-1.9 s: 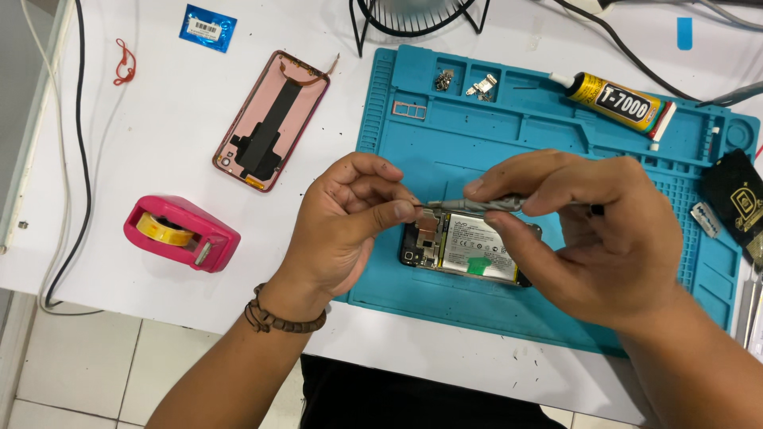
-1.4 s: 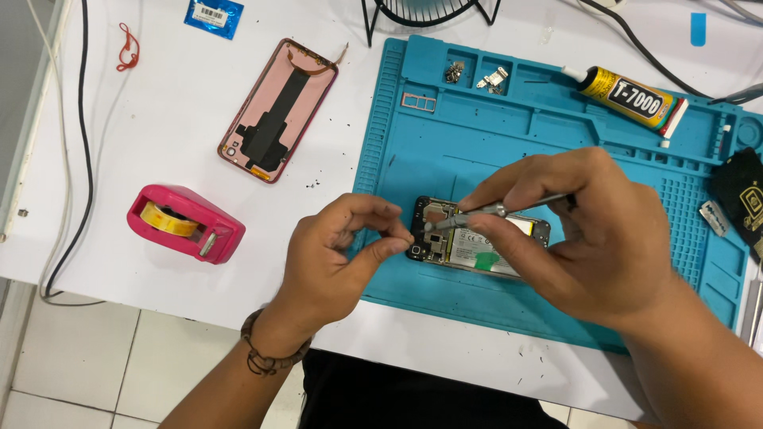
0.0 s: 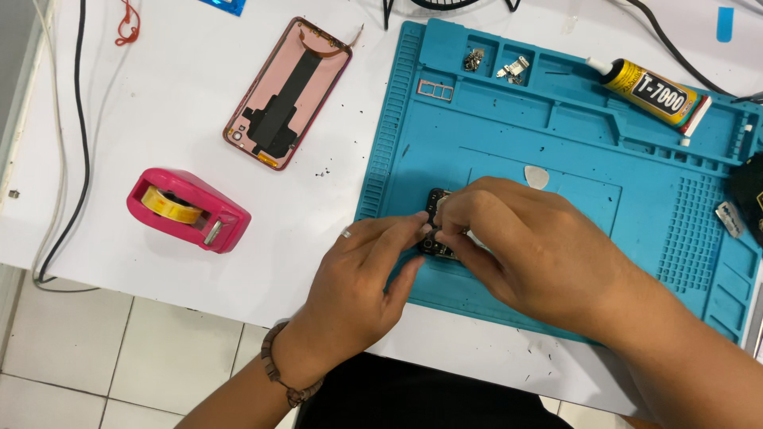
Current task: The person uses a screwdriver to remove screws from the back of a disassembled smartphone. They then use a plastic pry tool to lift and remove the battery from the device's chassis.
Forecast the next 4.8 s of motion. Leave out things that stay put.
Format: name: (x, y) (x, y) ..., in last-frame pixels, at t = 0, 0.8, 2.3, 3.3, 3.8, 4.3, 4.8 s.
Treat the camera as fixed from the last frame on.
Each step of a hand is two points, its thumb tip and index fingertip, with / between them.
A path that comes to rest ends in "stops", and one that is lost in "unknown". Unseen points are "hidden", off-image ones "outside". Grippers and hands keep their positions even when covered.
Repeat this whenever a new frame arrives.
silver precision screwdriver: hidden hidden (607, 172) (506, 230) (512, 214) (492, 222) hidden
left hand: (419, 256)/(423, 219) (445, 134)/(447, 131) (421, 188)/(400, 122) (397, 177)/(381, 150) (399, 197)/(378, 168) (423, 236)/(409, 210) (419, 266)/(418, 241)
right hand: (447, 231)/(458, 228) (406, 266)/(443, 260) (579, 173)/(684, 156) (497, 244)/(548, 273) (501, 235)/(562, 245) (472, 236)/(512, 220) (441, 243)/(455, 244)

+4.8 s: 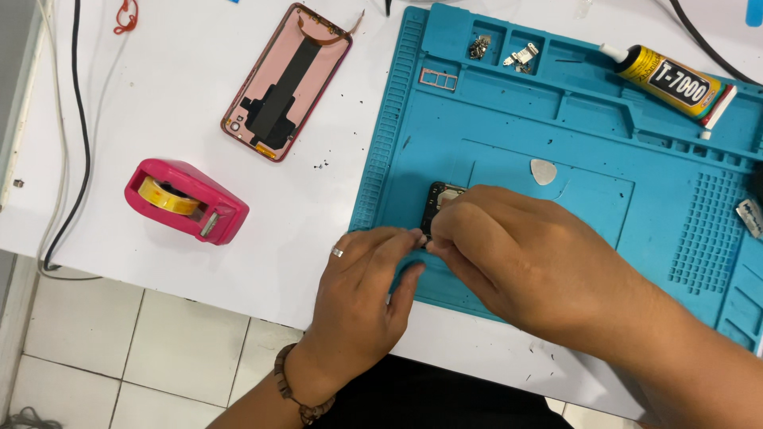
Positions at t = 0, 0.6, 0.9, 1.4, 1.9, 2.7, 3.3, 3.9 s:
silver precision screwdriver: hidden hidden hidden hidden hidden (602, 167) (556, 169) (559, 173)
left hand: (418, 263)/(419, 237) (386, 220)/(396, 202) (474, 108)/(457, 122) (462, 92)/(481, 108) (395, 154)/(398, 168) (418, 220)/(425, 225) (430, 212)/(431, 213) (433, 214)/(435, 214)
right hand: (439, 241)/(454, 242) (442, 252)/(426, 262) (445, 263)/(428, 272) (443, 250)/(440, 271) (436, 263)/(425, 273) (566, 177)/(641, 143) (528, 186)/(591, 149) (537, 192)/(598, 153)

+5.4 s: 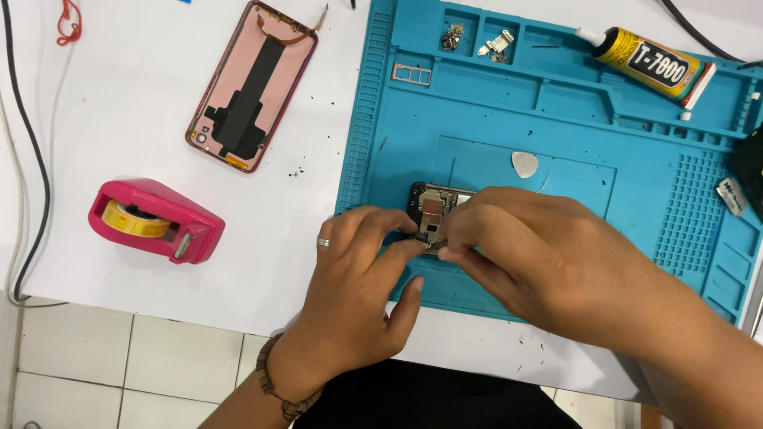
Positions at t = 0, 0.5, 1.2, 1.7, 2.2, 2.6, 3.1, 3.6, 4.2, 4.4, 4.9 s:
silver precision screwdriver: hidden hidden hidden hidden hidden hidden (525, 175) (517, 182) (509, 189) (505, 188) (534, 176)
left hand: (419, 278)/(423, 248) (408, 267)/(410, 244) (405, 269)/(410, 244) (396, 254)/(414, 232) (406, 256)/(416, 231) (432, 268)/(444, 210) (424, 247)/(427, 201) (425, 246)/(429, 206) (427, 246)/(433, 202) (428, 250)/(432, 199) (461, 187)/(457, 190)
right hand: (447, 253)/(462, 248) (428, 247)/(443, 238) (410, 266)/(458, 268) (410, 303)/(409, 299) (437, 281)/(413, 277) (426, 281)/(424, 286) (496, 183)/(531, 153) (485, 178)/(516, 171) (460, 185)/(510, 175) (521, 214)/(495, 172) (503, 173)/(548, 154)

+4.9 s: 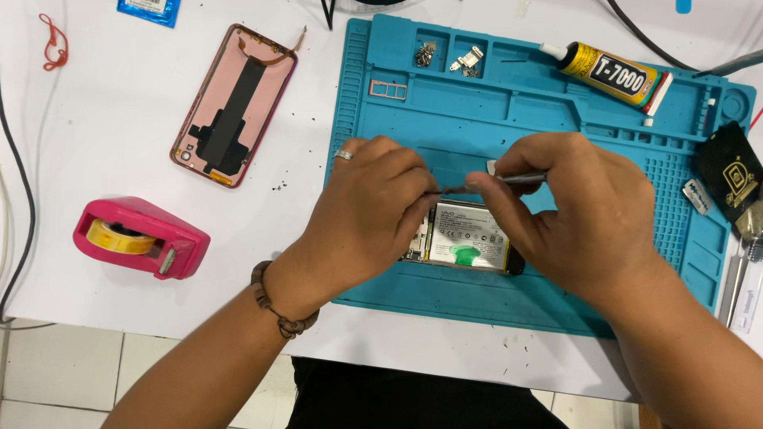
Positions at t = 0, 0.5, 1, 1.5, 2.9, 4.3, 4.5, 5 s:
silver precision screwdriver: (503, 181) (476, 215) (447, 228) (452, 233) (452, 243) (428, 249) (457, 232) (504, 165)
left hand: (436, 194)/(433, 197) (399, 165)/(395, 174) (386, 168)/(395, 162) (386, 171)/(395, 162) (388, 169)/(395, 171) (398, 218)/(419, 208) (418, 242)/(425, 228) (388, 172)/(392, 177)
right hand: (474, 179)/(515, 160) (462, 206)/(485, 199) (446, 223)/(464, 214) (420, 260)/(455, 218) (446, 242)/(461, 228) (428, 257)/(450, 244) (454, 239)/(483, 222) (495, 156)/(517, 142)

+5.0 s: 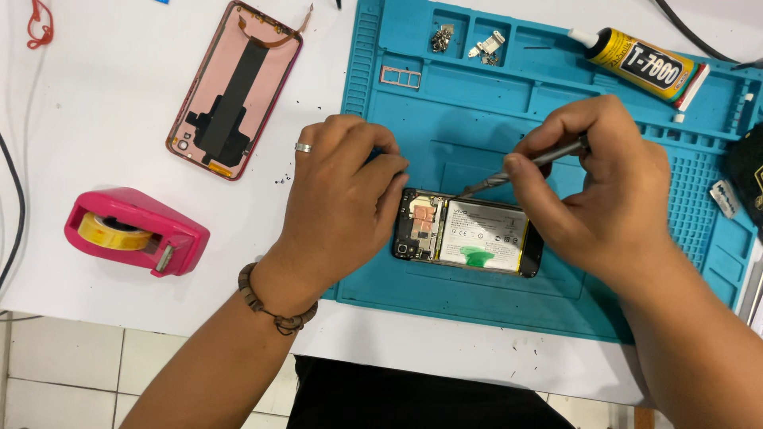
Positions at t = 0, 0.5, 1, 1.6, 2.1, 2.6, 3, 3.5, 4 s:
silver precision screwdriver: (525, 166) (521, 163) (511, 161) (577, 124) (653, 204) (626, 215) (610, 219) (628, 220) (632, 223)
thin metal connector bracket: hidden hidden hidden (442, 231) (416, 224) (395, 219) (394, 226) (392, 235) (392, 235)
left hand: (399, 170)/(403, 175) (442, 230)/(436, 194) (445, 238)/(435, 199) (441, 229)/(440, 223) (396, 200)/(397, 201) (397, 221)/(397, 205) (474, 227)/(474, 204) (554, 226)/(540, 213) (541, 205)/(536, 219)
right hand: (516, 156)/(541, 141) (509, 153)/(536, 139) (503, 149)/(536, 144) (580, 104)/(617, 90) (630, 190)/(684, 177) (598, 198)/(625, 200) (627, 225)/(619, 212) (570, 231)/(639, 198) (605, 211)/(631, 210)

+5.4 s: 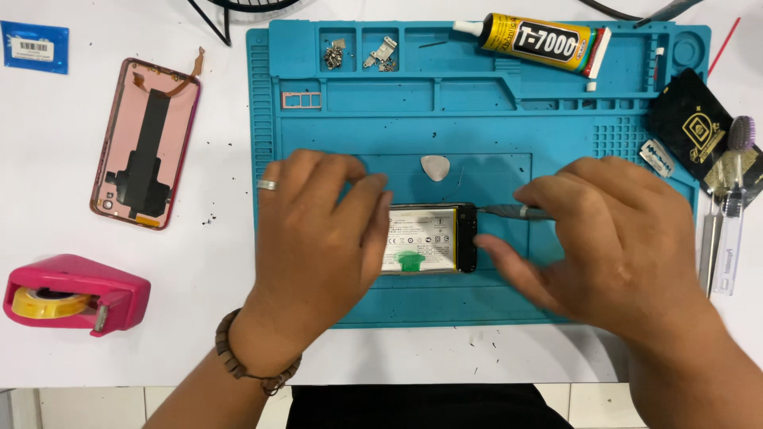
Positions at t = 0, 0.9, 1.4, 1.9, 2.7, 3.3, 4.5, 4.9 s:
silver precision screwdriver: (525, 212) (539, 209) (532, 212) (516, 228) (541, 224) (527, 230) (549, 242) (524, 235)
left hand: (386, 193)/(380, 188) (364, 178)/(369, 179) (325, 186)/(328, 176) (389, 204)/(383, 192) (394, 195)/(391, 205) (321, 183)/(324, 181) (404, 206)/(416, 223) (332, 186)/(335, 186)
right hand: (481, 236)/(528, 191) (518, 198)/(543, 190) (500, 201)/(546, 197) (466, 257)/(528, 211) (526, 200)/(552, 203) (492, 215)/(542, 215) (529, 224)/(564, 218) (507, 221)/(531, 220)

